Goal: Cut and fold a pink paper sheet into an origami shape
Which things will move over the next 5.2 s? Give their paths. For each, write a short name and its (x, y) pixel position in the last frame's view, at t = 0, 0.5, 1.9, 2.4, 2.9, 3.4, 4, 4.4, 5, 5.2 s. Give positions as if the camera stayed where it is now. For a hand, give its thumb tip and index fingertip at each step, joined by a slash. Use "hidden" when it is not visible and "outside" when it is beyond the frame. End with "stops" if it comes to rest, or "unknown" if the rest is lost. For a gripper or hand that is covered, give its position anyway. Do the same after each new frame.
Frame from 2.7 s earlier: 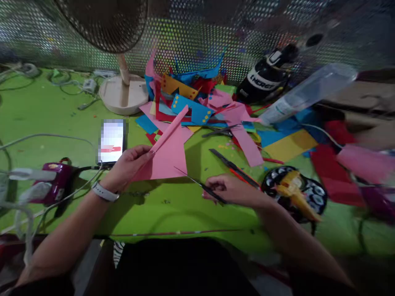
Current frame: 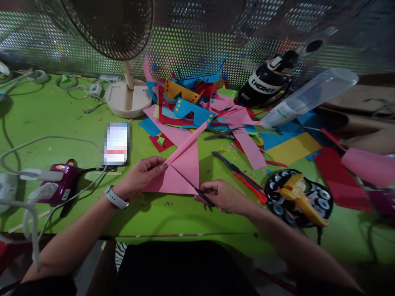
pink origami paper sheet: (180, 169) (180, 168) (172, 163) (179, 184) (185, 182) (182, 181) (181, 181) (185, 183) (183, 178) (181, 178)
black-handled scissors: (195, 188) (196, 188) (218, 160) (215, 157) (218, 163) stops
left hand: (169, 166)/(171, 167) (170, 166)/(171, 168) (162, 161)/(162, 159) (171, 175)/(171, 172) (180, 171)/(182, 167) (175, 175)/(182, 172) (174, 169)/(178, 170) stops
right hand: (191, 200)/(202, 203) (191, 199)/(201, 203) (221, 169)/(223, 173) (217, 164)/(221, 161) (206, 180)/(191, 177) (198, 185)/(192, 182) (193, 180)/(191, 179) (195, 184)/(192, 176) (199, 179)/(189, 168) (196, 181)/(188, 178)

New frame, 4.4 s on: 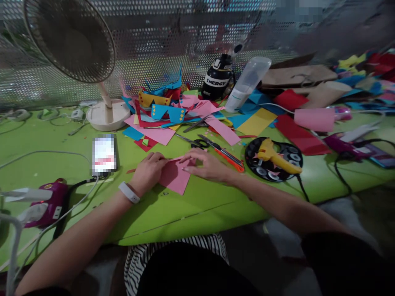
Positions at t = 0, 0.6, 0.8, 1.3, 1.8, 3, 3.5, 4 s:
left hand: (163, 164)/(168, 163) (163, 163)/(169, 162) (164, 165)/(168, 163) (165, 164)/(166, 164) (162, 164)/(168, 162) (181, 196)/(178, 171) stops
right hand: (183, 170)/(179, 165) (186, 167)/(175, 159) (182, 167)/(176, 168) (177, 165)/(178, 162) (177, 162)/(177, 160) (183, 187)/(176, 172) stops

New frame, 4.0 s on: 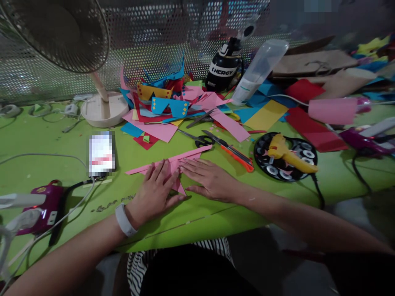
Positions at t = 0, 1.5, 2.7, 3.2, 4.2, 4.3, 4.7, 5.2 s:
left hand: (184, 198)/(181, 170) (184, 197)/(178, 169) (185, 197)/(180, 169) (185, 197)/(180, 169) (187, 203)/(181, 169) (186, 201)/(181, 169) (177, 164)/(170, 158) (185, 173)/(177, 184)
right hand: (187, 189)/(178, 169) (188, 192)/(179, 169) (188, 190)/(178, 170) (188, 190)/(178, 170) (195, 165)/(202, 169) (186, 168)/(197, 173) (184, 172)/(195, 173) (185, 172)/(196, 174)

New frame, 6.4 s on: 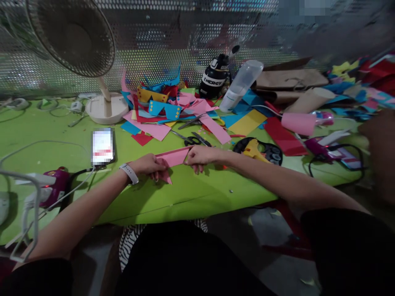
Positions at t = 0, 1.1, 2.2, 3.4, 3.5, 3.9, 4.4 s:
pink origami paper sheet: (170, 160) (162, 161) (162, 164) stops
left hand: (169, 169)/(162, 177) (158, 175)/(161, 169) (157, 175)/(161, 172) (160, 173)/(162, 171) (160, 171)/(161, 171) (158, 163)/(156, 160) (162, 182)/(161, 169)
right hand: (182, 165)/(191, 168) (168, 176)/(168, 170) (170, 163)/(163, 157) (170, 161)/(166, 160) (171, 165)/(166, 161) stops

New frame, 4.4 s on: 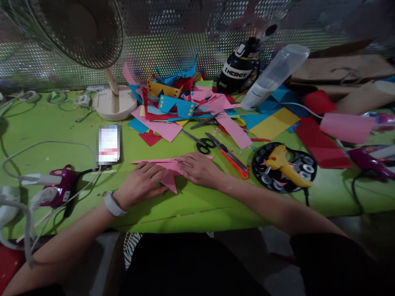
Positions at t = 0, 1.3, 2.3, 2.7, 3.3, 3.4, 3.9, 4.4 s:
left hand: (170, 189)/(169, 174) (170, 167)/(169, 162) (173, 170)/(174, 160) (173, 176)/(178, 174) (169, 172)/(169, 160) (169, 171)/(169, 168) (169, 166)/(170, 167) (167, 169)/(170, 169)

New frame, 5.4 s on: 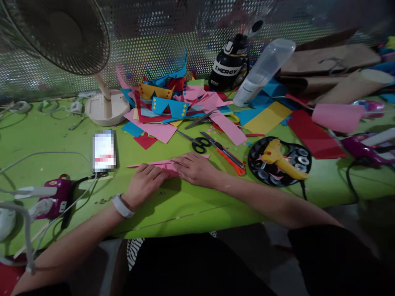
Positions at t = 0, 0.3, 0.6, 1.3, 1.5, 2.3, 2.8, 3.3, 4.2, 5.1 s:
left hand: (163, 176)/(168, 175) (163, 182)/(169, 176) (159, 183)/(170, 173) (167, 197)/(170, 175) (166, 199)/(170, 173) (165, 202)/(169, 175) (165, 201)/(168, 175) (164, 201)/(170, 174) (165, 200)/(169, 173) (162, 200)/(167, 174)
right hand: (179, 172)/(172, 165) (178, 172)/(172, 165) (179, 171)/(172, 163) (179, 172)/(171, 164) (179, 172)/(172, 163) (179, 172)/(172, 164) (179, 172)/(172, 163) (179, 172)/(172, 164) (179, 172)/(171, 164) (179, 190)/(175, 182)

